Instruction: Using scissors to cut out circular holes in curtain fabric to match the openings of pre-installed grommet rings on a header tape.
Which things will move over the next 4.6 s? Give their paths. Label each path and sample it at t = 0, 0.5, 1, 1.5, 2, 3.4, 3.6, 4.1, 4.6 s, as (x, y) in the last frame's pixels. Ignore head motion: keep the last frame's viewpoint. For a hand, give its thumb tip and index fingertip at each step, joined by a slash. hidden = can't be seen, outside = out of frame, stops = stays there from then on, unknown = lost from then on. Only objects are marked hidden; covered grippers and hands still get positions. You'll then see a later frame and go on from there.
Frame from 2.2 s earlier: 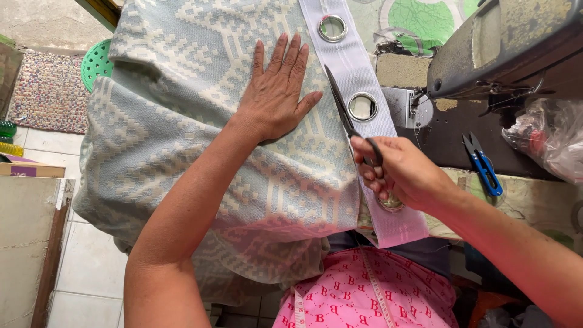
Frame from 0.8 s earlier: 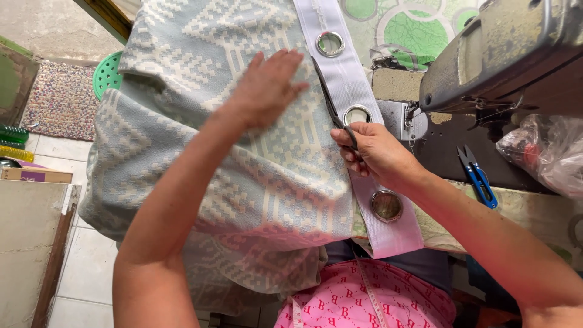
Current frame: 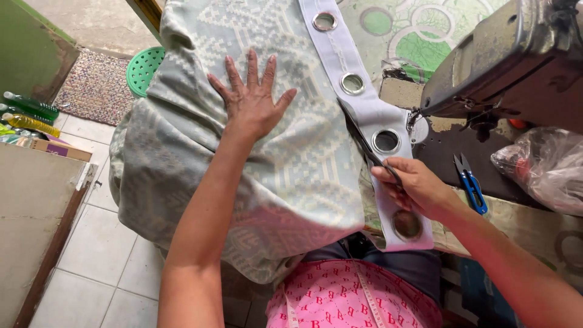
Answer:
large black scissors: (373, 158) (398, 218) (389, 230) (366, 205) (366, 206) (356, 174) (355, 174) (348, 154) (346, 155)
white header tape with metal grommets: (378, 128) (379, 153) (370, 148) (349, 131) stops
left hand: (295, 91)/(272, 56) (323, 124)/(298, 103) (340, 145)/(339, 93) (338, 151)/(336, 93) (337, 149)/(335, 93) (339, 148)/(326, 85) (335, 131)/(326, 85) (317, 100)/(316, 65) (315, 99)/(316, 64)
right hand: (374, 171)/(393, 183) (405, 237)/(428, 248) (395, 248)/(399, 265) (370, 220)/(378, 241) (368, 224)/(380, 238) (356, 187)/(371, 201) (353, 189)/(371, 201) (351, 164)/(359, 183) (346, 166)/(364, 180)

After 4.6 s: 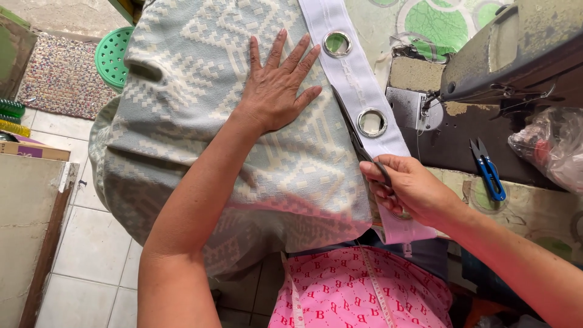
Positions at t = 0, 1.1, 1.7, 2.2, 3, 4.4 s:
large black scissors: (360, 150) (351, 123) (342, 104) (338, 99) (336, 97) (344, 161)
pale green patterned curtain fabric: (231, 137) (235, 130) (234, 129) (235, 128) (235, 126) (220, 151)
left hand: (321, 87)/(319, 46) (319, 84)/(316, 43) (316, 81)/(304, 39) (315, 80)/(303, 38) (297, 15)/outside (304, 75)/(299, 37)
right hand: (360, 163)/(382, 178) (345, 133)/(368, 146) (334, 110)/(354, 129) (330, 103)/(347, 124) (326, 105)/(348, 120) (349, 170)/(351, 192)

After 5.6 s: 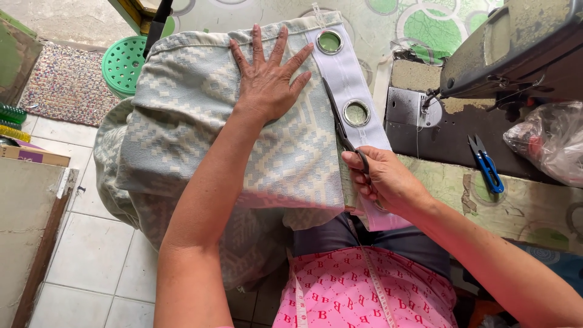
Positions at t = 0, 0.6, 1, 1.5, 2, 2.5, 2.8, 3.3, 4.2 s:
large black scissors: (345, 141) (339, 128) (336, 108) (335, 99) (333, 97) (328, 84) (325, 74) (324, 70) (335, 68)
left hand: (311, 72)/(311, 43) (310, 72)/(310, 43) (311, 73)/(305, 37) (311, 72)/(300, 33) (310, 72)/(295, 32) (309, 72)/(294, 32) (308, 71)/(292, 30) (311, 72)/(294, 34) (310, 2)/(306, 11)
right hand: (342, 153)/(361, 165) (335, 138)/(358, 151) (330, 114)/(347, 135) (328, 103)/(341, 124) (324, 105)/(345, 121) (320, 91)/(340, 104) (317, 75)/(329, 98) (314, 76)/(324, 93) (334, 94)/(349, 111)

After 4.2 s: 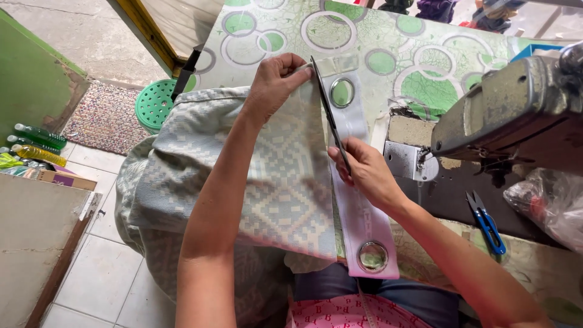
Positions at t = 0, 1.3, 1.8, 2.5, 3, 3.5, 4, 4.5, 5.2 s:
large black scissors: (333, 126) (321, 111) (322, 107) (338, 104) (475, 254) (496, 199) (514, 213) stops
white header tape with metal grommets: (358, 196) (358, 196) (358, 196) (358, 196) (349, 181) (347, 175) (320, 199) (336, 271) (497, 276)
left hand: (312, 70)/(309, 77) (310, 81)/(314, 82) (316, 84)/(317, 85) (321, 104)/(326, 84) (342, 127)/(336, 100) (339, 120)/(331, 109) (261, 110)/(255, 125) outside/(225, 323) (544, 313)/(529, 295)
right hand: (332, 148)/(346, 164) (317, 137)/(336, 148) (316, 129)/(328, 145) (330, 131)/(333, 143) (493, 290)/(489, 267) (510, 231)/(510, 218) (348, 290)/(353, 240) (449, 266)/(441, 261) outside

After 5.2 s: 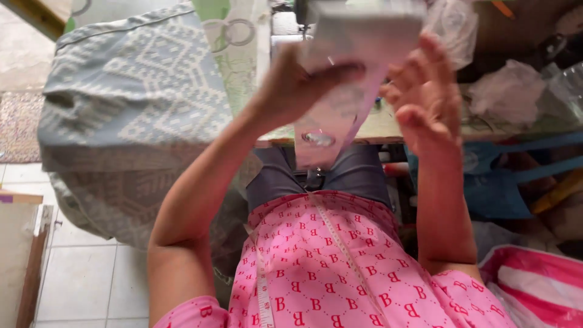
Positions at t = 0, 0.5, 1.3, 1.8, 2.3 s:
white header tape with metal grommets: (346, 82) (268, 101) (508, 121) (446, 187) (392, 184)
left hand: (356, 73)/(352, 71) (451, 50)/outside (537, 95)/(536, 74) (427, 170)/(454, 128) (287, 95)/(295, 79)
right hand: (401, 113)/(426, 39) (309, 172)/(304, 156) (498, 171)/outside (454, 183)/(459, 167) (394, 187)/(392, 183)

